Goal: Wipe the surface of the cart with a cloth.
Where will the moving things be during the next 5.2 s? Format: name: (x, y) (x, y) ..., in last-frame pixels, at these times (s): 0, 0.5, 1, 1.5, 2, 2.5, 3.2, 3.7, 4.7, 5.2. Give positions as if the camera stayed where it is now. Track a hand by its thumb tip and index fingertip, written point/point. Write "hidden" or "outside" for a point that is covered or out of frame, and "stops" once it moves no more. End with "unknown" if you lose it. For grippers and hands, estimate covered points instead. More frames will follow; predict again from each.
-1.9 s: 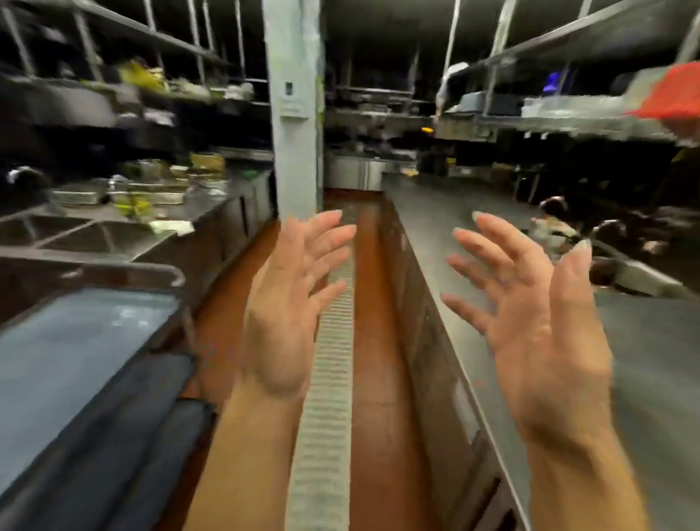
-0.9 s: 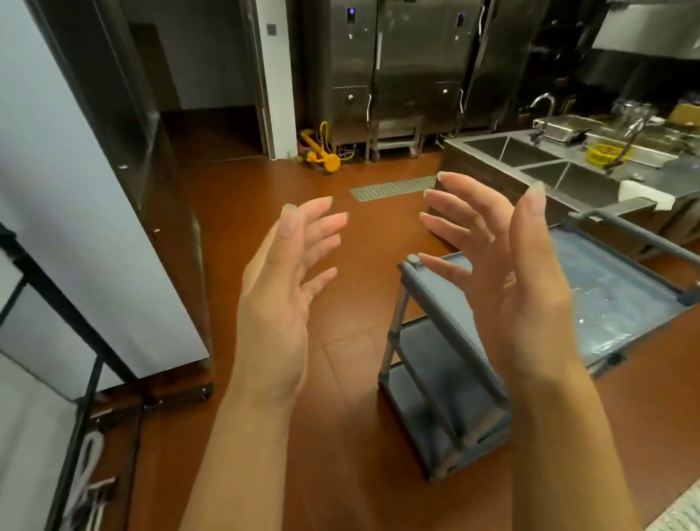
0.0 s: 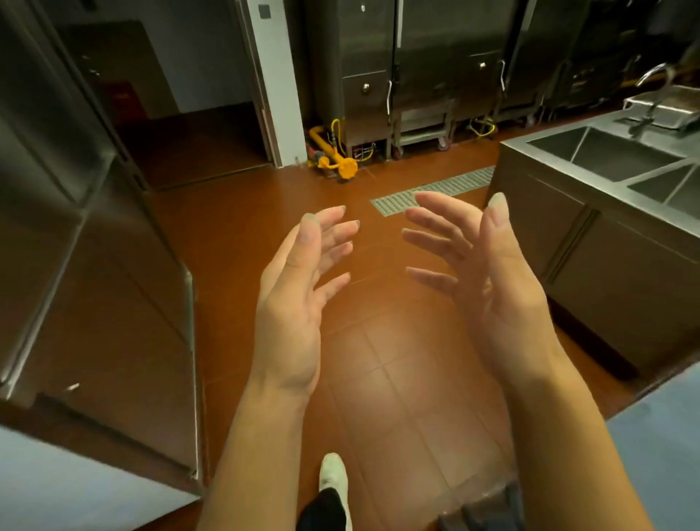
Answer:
left hand: (312, 226)/(347, 206) (528, 73)/(547, 83) (661, 30)/(683, 39) outside outside outside outside outside outside outside
right hand: (492, 212)/(420, 196) (644, 77)/(608, 85) outside outside outside outside outside outside outside outside

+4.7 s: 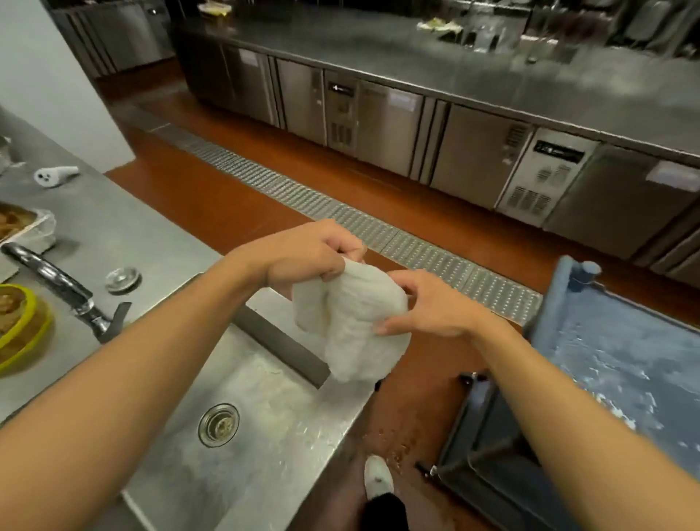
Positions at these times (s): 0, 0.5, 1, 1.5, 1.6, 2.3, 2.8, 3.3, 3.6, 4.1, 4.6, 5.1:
white cloth with black loop: (352, 317) outside outside (689, 445) (680, 442) (616, 417) (656, 481) (615, 400) (607, 450) (648, 490) (628, 454) (611, 446)
left hand: (330, 277)/(327, 265) outside outside (618, 350)/(615, 341) (596, 343)/(592, 318) (559, 319)/(562, 285) (561, 319)/(566, 284) (558, 321)/(564, 286) (557, 320)/(564, 285) (560, 323)/(564, 287) (561, 324)/(564, 288) (559, 339)/(567, 294)
right hand: (372, 330)/(372, 303) outside outside outside (692, 445)/(672, 410) (566, 389)/(567, 363) (625, 474)/(607, 445) (574, 366)/(560, 355) (567, 417)/(581, 444) (621, 462)/(636, 493) (596, 406)/(608, 436) (585, 443)/(577, 404)

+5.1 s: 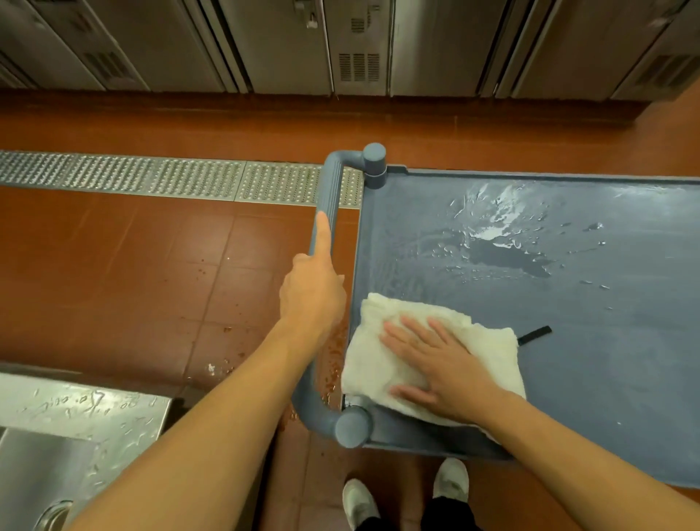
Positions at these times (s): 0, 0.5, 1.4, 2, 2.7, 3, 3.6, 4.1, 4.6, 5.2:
white cloth with black loop: (432, 359) (445, 210) (458, 246) (432, 281) (461, 380) (462, 272) (500, 244) (617, 223) (519, 224) (504, 212)
left hand: (338, 269)/(317, 210) (332, 272)/(319, 205) (332, 275)/(323, 204) (335, 270)/(324, 200) (337, 272)/(324, 201) (340, 268)/(325, 202) (468, 277)/(437, 237) (462, 273)/(420, 244) (470, 287)/(429, 257) (461, 280)/(422, 251)
right hand: (393, 384)/(383, 335) (398, 193)/(398, 190) (418, 224)/(409, 224) (380, 285)/(374, 280) (435, 420)/(414, 409) (426, 291)/(411, 257) (452, 254)/(453, 222) (589, 197)/(585, 183) (466, 218)/(464, 202) (480, 193)/(469, 183)

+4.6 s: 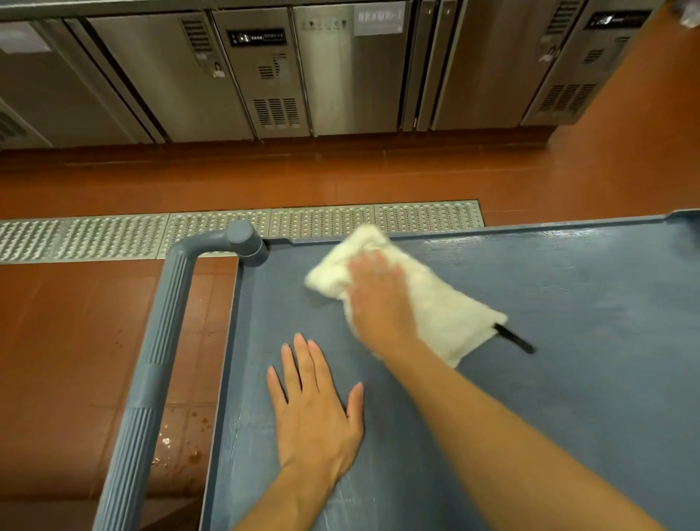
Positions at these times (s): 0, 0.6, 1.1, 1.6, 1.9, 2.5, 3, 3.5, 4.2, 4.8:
white cloth with black loop: (407, 296) (389, 284) (526, 280) (509, 291) (393, 283) (587, 278) outside (539, 354) (640, 419) (402, 526)
left hand: (353, 384)/(309, 348) (341, 378)/(299, 343) (350, 373)/(305, 338) (415, 339)/(369, 307) (406, 348)/(363, 317) (415, 332)/(363, 300) (428, 325)/(378, 296) (395, 319)/(374, 295) (406, 340)/(377, 305) (409, 353)/(377, 315)
right hand: (348, 295)/(349, 274) (358, 267)/(349, 254) (491, 257)/(479, 241) (462, 268)/(454, 255) (339, 287)/(323, 278) (554, 255)/(540, 244) (678, 242)/(665, 234) (492, 354)/(475, 333) (580, 378)/(568, 351) outside

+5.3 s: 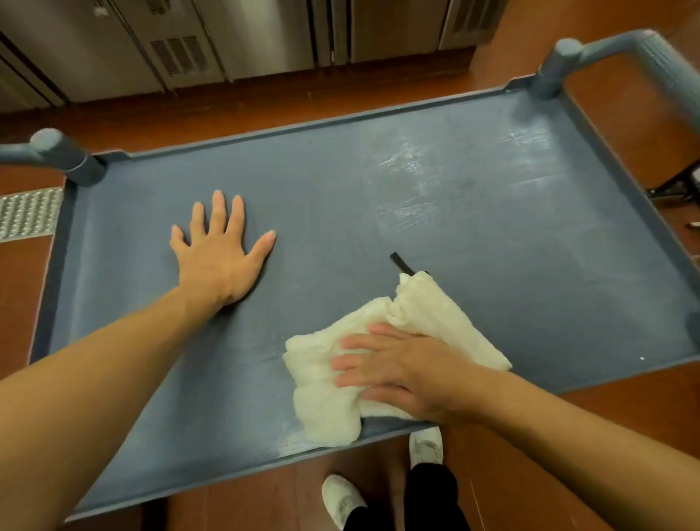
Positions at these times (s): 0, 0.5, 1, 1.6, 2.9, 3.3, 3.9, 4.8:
white cloth with black loop: (392, 353) (542, 290) (541, 279) (526, 127) (629, 335) (457, 423) outside (594, 378)
left hand: (272, 230)/(237, 199) (280, 231)/(243, 202) (425, 236)/(397, 196) (435, 237)/(405, 203) (446, 232)/(422, 197) (456, 254)/(435, 215) (495, 325)/(468, 302) (450, 380)/(446, 354)
right hand: (362, 381)/(335, 369) (493, 281)/(477, 259) (497, 268)/(486, 245) (477, 117)/(466, 107) (581, 332)/(574, 316) (359, 434)/(374, 458) outside (568, 389)/(559, 354)

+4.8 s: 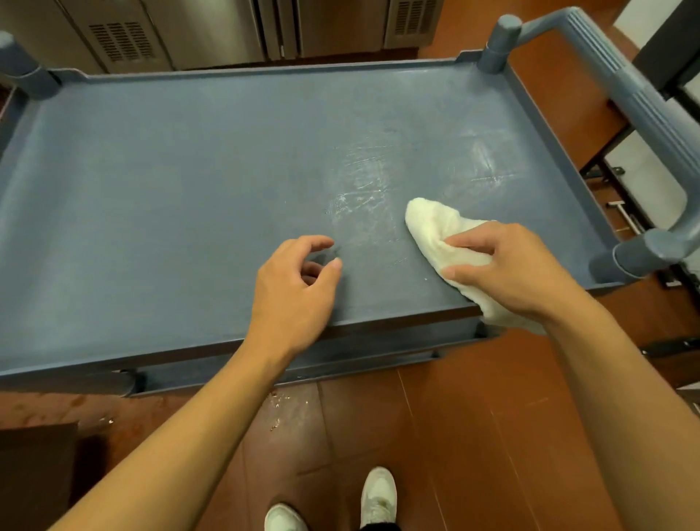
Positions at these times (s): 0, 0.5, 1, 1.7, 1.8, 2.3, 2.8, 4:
white cloth with black loop: (465, 257) (321, 324) (297, 432) (393, 239) (400, 287) (403, 298) (414, 273) (207, 417)
left hand: (333, 261)/(333, 241) (185, 250)/(257, 257) (278, 417)/(308, 399) (328, 226)/(315, 202) (322, 250)/(322, 219) (340, 289)/(344, 280) (321, 233)/(335, 250) (197, 408)/(203, 394)
right hand: (444, 269)/(439, 244) (340, 316)/(322, 293) (300, 414)/(289, 391) (392, 219)/(372, 202) (394, 278)/(370, 281) (383, 319)/(343, 303) (373, 228)/(358, 222) (203, 428)/(219, 397)

